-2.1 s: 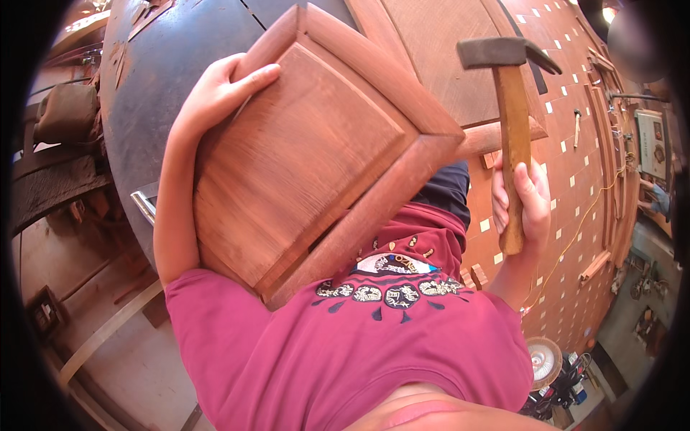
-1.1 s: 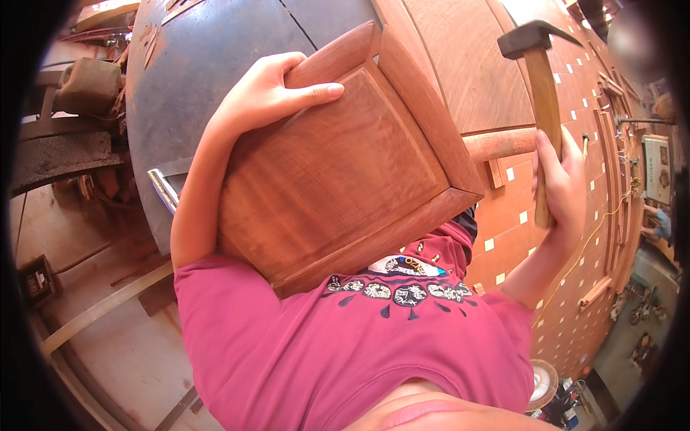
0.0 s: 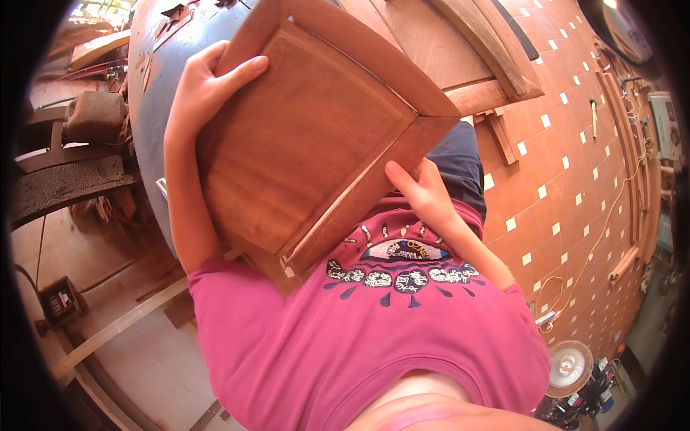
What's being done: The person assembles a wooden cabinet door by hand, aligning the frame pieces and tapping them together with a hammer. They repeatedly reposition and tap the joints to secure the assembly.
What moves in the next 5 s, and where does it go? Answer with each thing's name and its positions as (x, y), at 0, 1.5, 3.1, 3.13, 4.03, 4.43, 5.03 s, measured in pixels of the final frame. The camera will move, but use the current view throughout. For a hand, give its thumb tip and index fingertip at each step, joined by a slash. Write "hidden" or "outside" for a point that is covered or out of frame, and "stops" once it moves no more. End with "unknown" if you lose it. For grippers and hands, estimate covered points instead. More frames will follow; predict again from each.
wooden cabinet door panel: (305, 140) outside (182, 5) (180, 6) (156, 20) (159, 20) (166, 15)
left hand: (263, 62)/(255, 56) (98, 41)/(98, 44) unknown

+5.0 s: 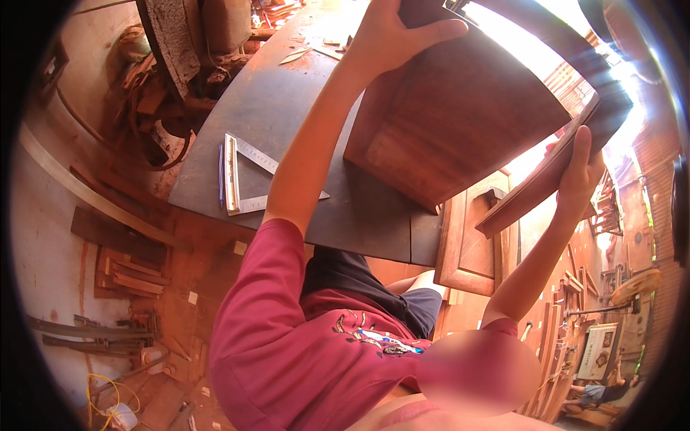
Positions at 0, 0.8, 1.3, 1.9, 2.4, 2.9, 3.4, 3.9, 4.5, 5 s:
wooden cabinet door panel: (451, 116) (454, 118) (460, 112) (459, 116) (452, 111) (439, 97) (433, 75) (437, 75) (432, 79) (439, 83)
L-shaped wooden frame section: (563, 162) (555, 178) (555, 181) (555, 187) (542, 181) (537, 148) (509, 106) (508, 108) (501, 116) (496, 118)
left hand: (456, 31)/outside (435, 12)/outside outside outside outside outside outside outside (416, 13)/outside (409, 12)/outside
right hand: (583, 123)/(567, 127) (569, 143)/(561, 143) (572, 159)/(557, 154) (569, 158)/(566, 152) (555, 148)/(558, 141) (547, 112)/(549, 105) (526, 78)/(513, 73) (531, 82)/(515, 73) (522, 79)/(512, 79) (511, 70)/(501, 64)

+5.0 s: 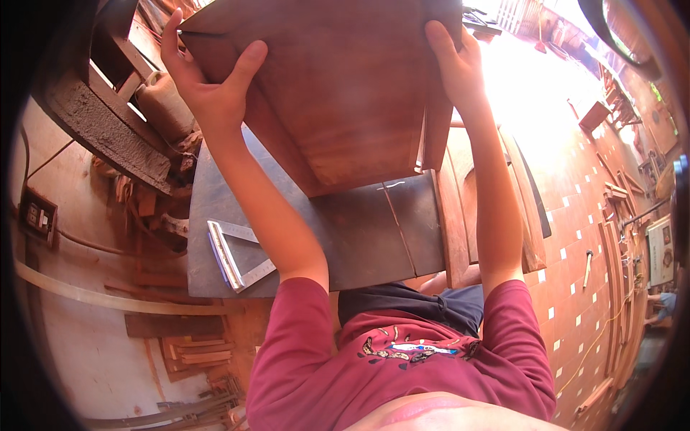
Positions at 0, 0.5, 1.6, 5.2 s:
wooden cabinet door panel: (347, 92) (348, 98) (358, 117) (223, 159)
L-shaped wooden frame section: (440, 86) (440, 94) (441, 108) hidden
left hand: (266, 43)/(181, 16) (262, 44)/(176, 21) (390, 35)/outside unknown
right hand: (423, 23)/(416, 20) (418, 21)/(412, 7) (415, 41)/(416, 16) (363, 95)/(368, 72)

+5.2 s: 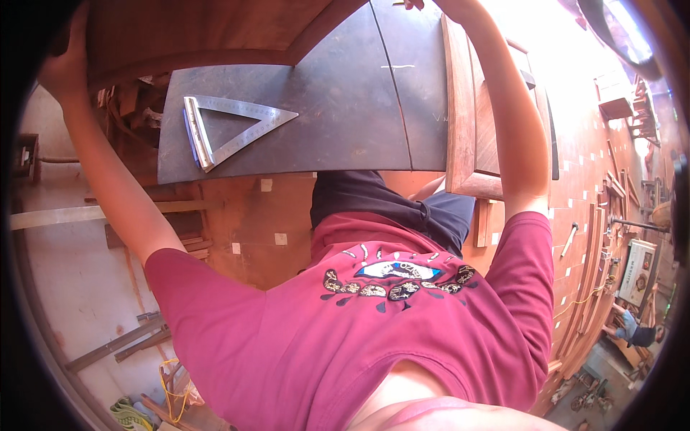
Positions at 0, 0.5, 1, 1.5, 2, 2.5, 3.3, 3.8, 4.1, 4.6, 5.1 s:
wooden cabinet door panel: (205, 22) (235, 2) (285, 2) outside (276, 14) (286, 9) outside outside outside outside (457, 44)
L-shaped wooden frame section: hidden hidden outside outside outside outside outside (477, 6) (525, 29) (541, 39) (456, 127)
right hand: outside outside outside outside outside outside outside (445, 18)/outside (492, 19)/outside (506, 24)/(513, 12) (456, 116)/(424, 111)

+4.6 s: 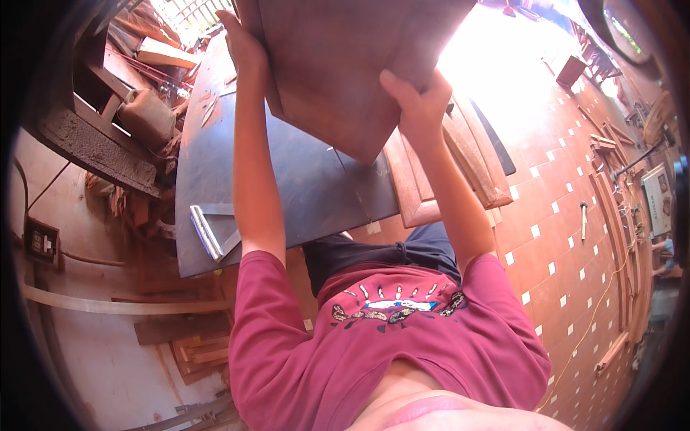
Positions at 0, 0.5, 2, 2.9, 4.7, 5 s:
claw hammer with wooden handle: (467, 153) (467, 153) (516, 245) (511, 222) (487, 223) (474, 212)
wooden cabinet door panel: (345, 59) (368, 109) (380, 171) (384, 177) (373, 181) (373, 174)
L-shaped wooden frame section: (415, 70) (394, 175) (367, 236) (379, 240) (367, 245) (364, 240)
left hand: (220, 12)/(251, 7) (378, 12)/(339, 39) (422, 107)/(396, 105) (433, 123)/(423, 122) (430, 121)/(421, 123) (427, 119)/(417, 121)
right hand: (383, 77)/(387, 62) (385, 166)/(365, 173) (505, 268)/(501, 256) (510, 237)/(494, 234) (470, 244)/(462, 238) (460, 238)/(453, 235)

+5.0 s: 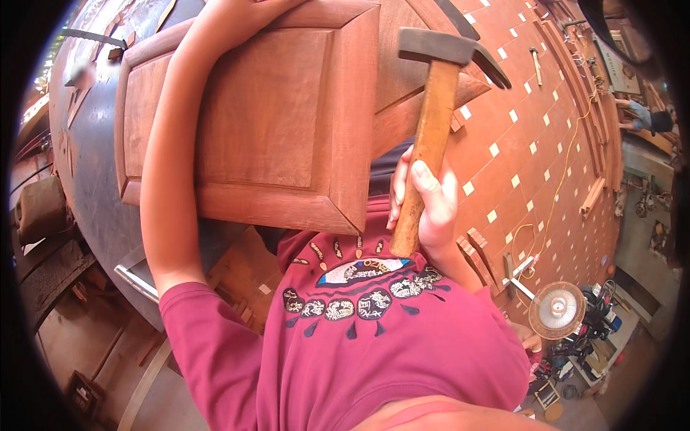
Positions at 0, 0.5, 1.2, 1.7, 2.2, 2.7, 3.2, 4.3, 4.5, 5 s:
claw hammer with wooden handle: (433, 127) (453, 151) (448, 148) (441, 163) (425, 163) (427, 168) (436, 177) (414, 148) (453, 133) (411, 170)
wooden cabinet door panel: (253, 113) (242, 113) (238, 113) (233, 127) (244, 121) (237, 122) (233, 123) (225, 98) (216, 92) (200, 99)
L-shaped wooden frame section: (286, 209) (275, 216) (271, 216) (278, 215) (290, 203) (287, 195) (284, 194) (276, 156) (275, 149) (253, 158)
left hand: outside/(287, 5) outside/(267, 10) outside/(243, 13) outside/(239, 11) outside/(248, 7) outside/(229, 5) outside/(211, 7) (124, 43)/(121, 53) (117, 50)/(116, 57) (106, 67)/(104, 65)
right hand: (418, 165)/(405, 157) (435, 193)/(418, 178) (437, 183)/(418, 169) (429, 221)/(407, 194) (405, 220)/(400, 194) (407, 226)/(399, 198) (407, 227)/(399, 199) (384, 202)/(382, 167) (427, 165)/(423, 138) (385, 220)/(381, 188)

